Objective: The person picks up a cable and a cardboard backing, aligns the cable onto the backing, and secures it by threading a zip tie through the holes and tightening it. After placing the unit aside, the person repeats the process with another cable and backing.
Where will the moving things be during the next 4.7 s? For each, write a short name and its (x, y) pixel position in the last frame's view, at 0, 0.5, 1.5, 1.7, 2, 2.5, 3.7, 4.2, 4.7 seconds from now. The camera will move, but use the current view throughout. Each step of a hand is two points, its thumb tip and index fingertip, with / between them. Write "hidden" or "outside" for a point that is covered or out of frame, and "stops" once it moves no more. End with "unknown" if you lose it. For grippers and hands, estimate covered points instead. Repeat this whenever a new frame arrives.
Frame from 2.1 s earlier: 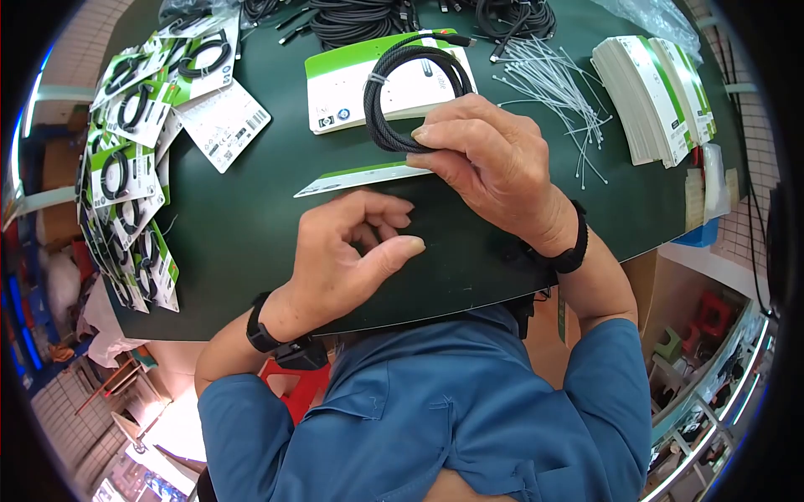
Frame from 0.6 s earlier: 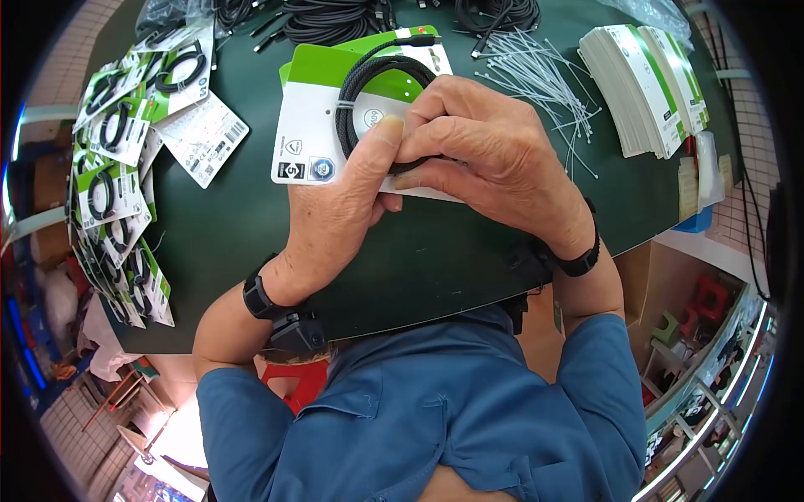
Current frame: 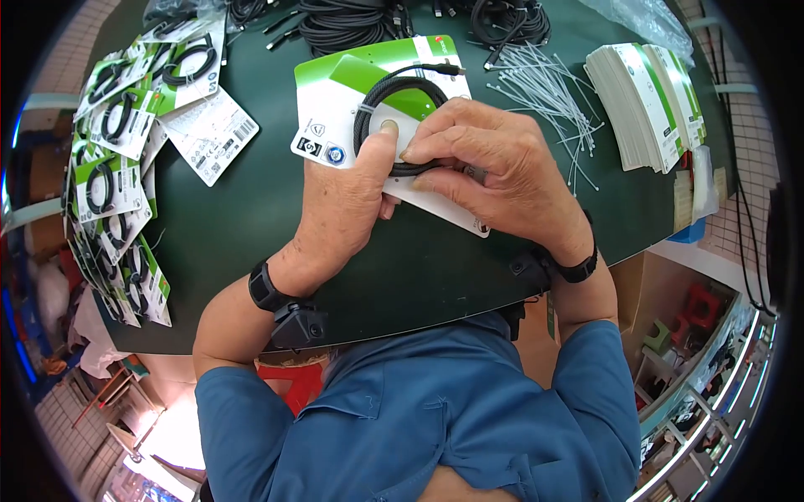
coiled black braided cable: (402, 124) (360, 97) (395, 165) (414, 199) (443, 231) hidden hidden hidden (404, 70)
green and white backing card: (396, 142) (375, 111) (390, 154) (405, 178) (447, 193) (469, 271) (468, 299) (473, 292) (413, 59)
white zip tie: hidden hidden hidden hidden hidden (561, 143) (481, 222) (482, 211) (403, 149)
left hand: (388, 129)/(393, 124) (352, 99)/(346, 87) (375, 165)/(363, 129) (381, 204)/(385, 169) (413, 204)/(433, 172) (422, 265)/(457, 242) (443, 279)/(480, 263) (447, 272)/(480, 251) (390, 62)/(381, 49)
right hand: (426, 184)/(415, 156) (522, 97)/(525, 81) (538, 65)/(545, 64) (548, 60)/(548, 65) (534, 66)/(534, 70) (545, 145)/(559, 128) (469, 230)/(479, 217) (481, 220)/(482, 196) (546, 132)/(579, 125)

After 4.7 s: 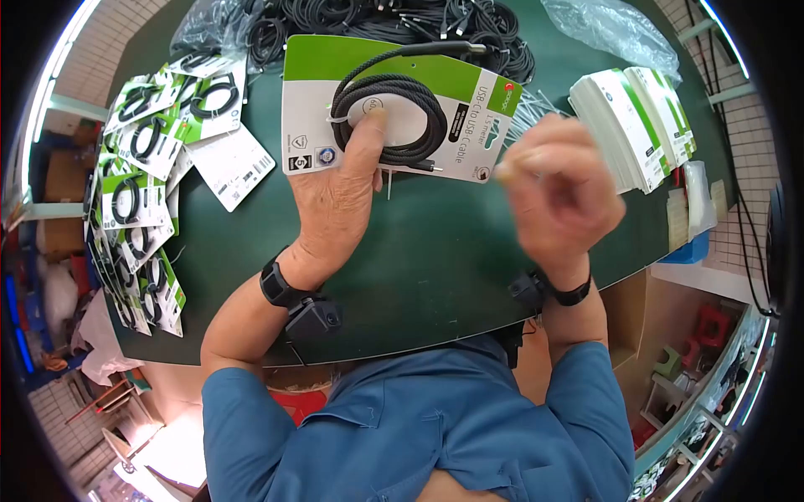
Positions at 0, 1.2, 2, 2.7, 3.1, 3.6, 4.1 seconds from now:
coiled black braided cable: (389, 120) (420, 96) (441, 109) (448, 106) (435, 98) stops
green and white backing card: (396, 110) (416, 86) (435, 97) (436, 102) (427, 89) stops
white zip tie: (389, 184) (410, 195) (429, 187) (439, 182) (434, 202) (427, 206) (425, 216)
left hand: (377, 114)/(372, 103) (409, 95)/(401, 87) (435, 116)/(420, 102) (426, 114)/(410, 88) (408, 102)/(389, 75) (414, 105)/(398, 80) (415, 103)/(402, 83)
right hand: (500, 164)/(521, 154) (414, 209)/(408, 208) (434, 170)/(433, 160) (442, 165)/(449, 154) (436, 183)/(442, 172) (427, 191)/(436, 181) (419, 205)/(425, 198)

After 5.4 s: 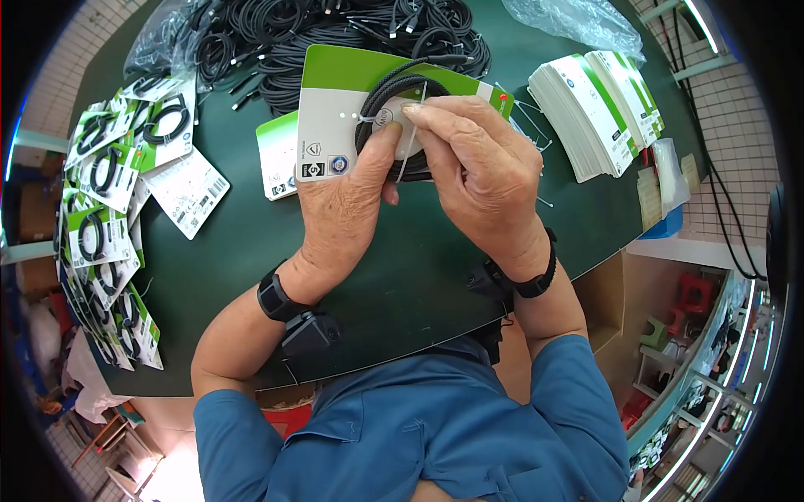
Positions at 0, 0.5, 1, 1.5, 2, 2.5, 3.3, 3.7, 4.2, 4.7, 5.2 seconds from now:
coiled black braided cable: (404, 123) (414, 121) (409, 117) (409, 119) (411, 120) (415, 130) (403, 129) (420, 138) (436, 169) (437, 167) (423, 169)
green and white backing card: (396, 118) (399, 110) (393, 103) (393, 105) (393, 106) (396, 111) (395, 116) (417, 131) (426, 160) (428, 158) (437, 165)
white zip tie: (412, 132) (414, 204) (419, 208) (415, 207) (414, 205) (405, 197) (395, 179) (395, 202) (413, 219) (411, 203) (420, 175)
left hand: (396, 132)/(391, 120) (398, 133)/(381, 116) (395, 134)/(378, 113) (397, 140)/(390, 117) (396, 151)/(402, 120) (397, 160)/(404, 134) (389, 145)/(383, 129) (398, 143)/(383, 115) (411, 177)/(396, 147) (419, 170)/(402, 133) (416, 179)/(421, 139)
right hand: (417, 130)/(413, 111) (427, 184)/(411, 176) (419, 189)/(425, 179) (413, 183)/(419, 175) (417, 175)/(420, 172) (421, 167)/(413, 160) (426, 162)/(424, 148) (520, 97)/(502, 77) (496, 198)/(466, 152) (429, 171)/(444, 110) (441, 121)/(439, 140)

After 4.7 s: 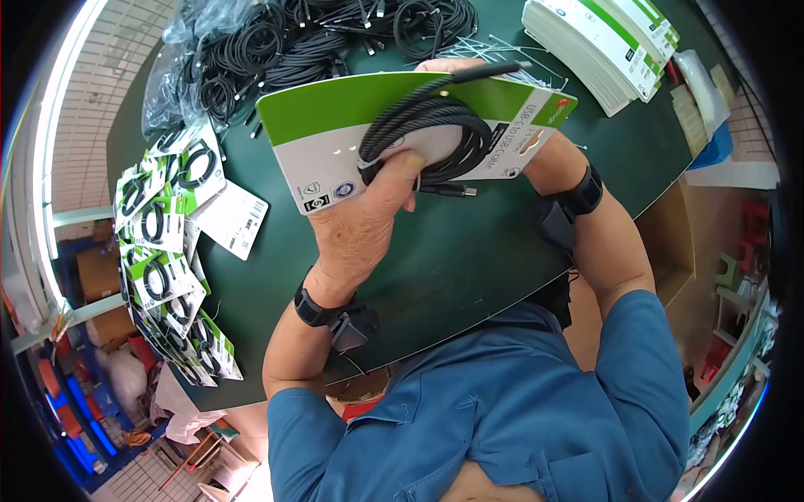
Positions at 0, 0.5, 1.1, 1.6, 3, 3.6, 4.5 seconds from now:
coiled black braided cable: (426, 141) (416, 146) (430, 187) (421, 197) (375, 194) stops
green and white backing card: (415, 134) (429, 138) (425, 156) (405, 168) (390, 183) (375, 185) (373, 182)
white zip tie: (418, 182) (420, 152) (422, 118) (412, 138) (387, 214) (363, 179) (363, 170)
left hand: (407, 149)/(383, 119) (409, 158)/(408, 117) (427, 169)/(410, 136) (402, 153)/(380, 151) (361, 192)/(342, 153) (365, 206)/(350, 189) (361, 204)/(355, 195)
right hand: (429, 145)/(420, 83) (418, 95)/(428, 112) (415, 94)/(425, 108) (424, 115)/(442, 125) (420, 154)/(401, 134) (395, 189)/(384, 173) (399, 187)/(396, 174)

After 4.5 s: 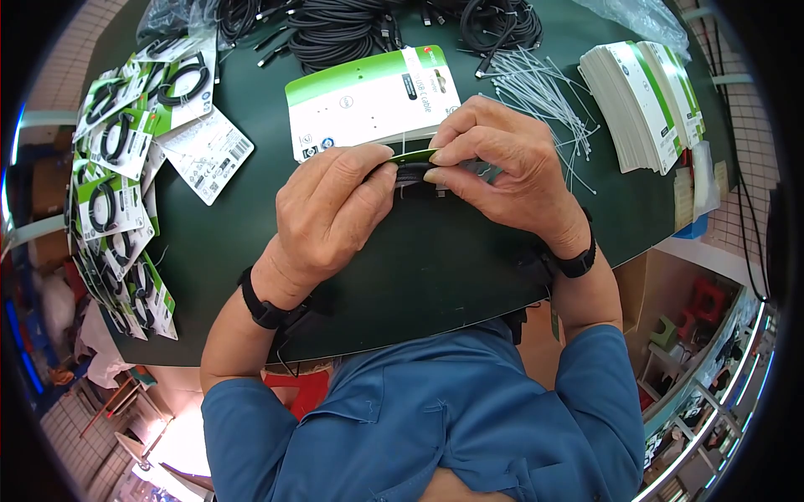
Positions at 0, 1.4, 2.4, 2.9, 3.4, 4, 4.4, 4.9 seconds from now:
coiled black braided cable: (410, 173) (410, 182) (431, 198) (480, 212) (470, 205) (465, 200) stops
green and white backing card: (410, 161) (418, 170) (441, 185) (488, 200) (478, 196) (476, 187) stops
white zip tie: (403, 143) (406, 146) (427, 158) (480, 164) (467, 158) stops
white zip tie: hidden hidden (503, 110) (503, 110) (505, 110) (477, 100) (466, 112) (455, 128)
left hand: (383, 179)/(388, 168) (379, 174)/(382, 177) (396, 193)/(401, 192) (451, 208)/(459, 203) (437, 203)/(447, 194) (437, 197)/(443, 189) stops
right hand: (435, 175)/(444, 161) (488, 141)/(493, 122) (516, 114)/(528, 113) (513, 93)/(517, 102) (505, 87)/(505, 92) (470, 91)/(467, 90) (460, 103)/(459, 101) (449, 117)/(450, 116)

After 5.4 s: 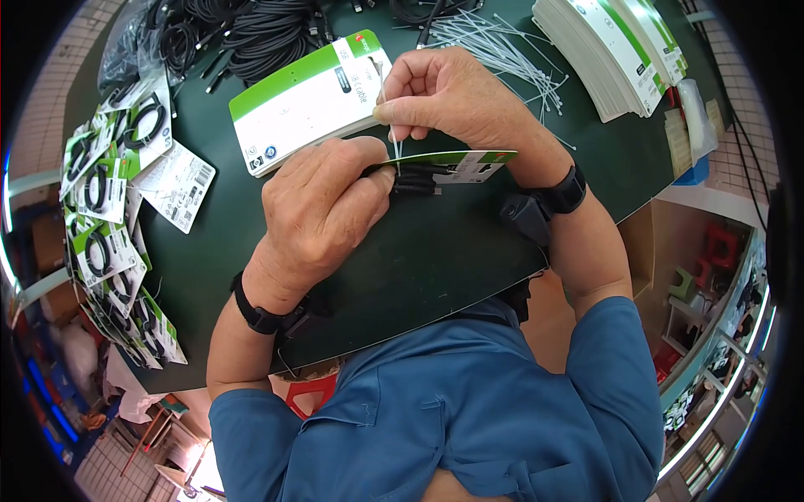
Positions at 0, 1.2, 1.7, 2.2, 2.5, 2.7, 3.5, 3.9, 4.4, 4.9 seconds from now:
coiled black braided cable: (411, 181) (411, 186) (388, 194) (381, 196) (385, 200) (385, 201) (385, 204) (385, 206) (382, 206) (370, 204)
green and white backing card: (417, 166) (417, 173) (393, 184) (386, 189) (390, 195) (389, 197) (387, 200) (386, 201) (385, 201) (373, 199)
white zip tie: (401, 148) hidden (393, 218) (392, 224) (396, 228) (396, 230) (395, 234) (394, 236) (391, 236) (381, 233)
white zip tie: (389, 124) (404, 181) (367, 134) (356, 128) (353, 130) (350, 128) (358, 124) (360, 120) (361, 115) (368, 178)
left hand: (382, 179)/(376, 181) (377, 185)/(376, 188) (364, 177)/(355, 171) (357, 177)/(347, 165) (359, 180)/(353, 167) (360, 181)/(355, 167) (359, 184)/(356, 169) (357, 186)/(353, 172) (353, 189)/(345, 175) (343, 181)/(332, 171)
right hand: (381, 111)/(387, 109) (388, 153)/(377, 155) (412, 111)/(398, 84) (371, 149)/(373, 141) (362, 139)/(368, 131) (358, 137)/(363, 128) (361, 118)/(371, 113) (363, 116)/(375, 110) (362, 116)/(357, 100) (380, 178)/(345, 174)

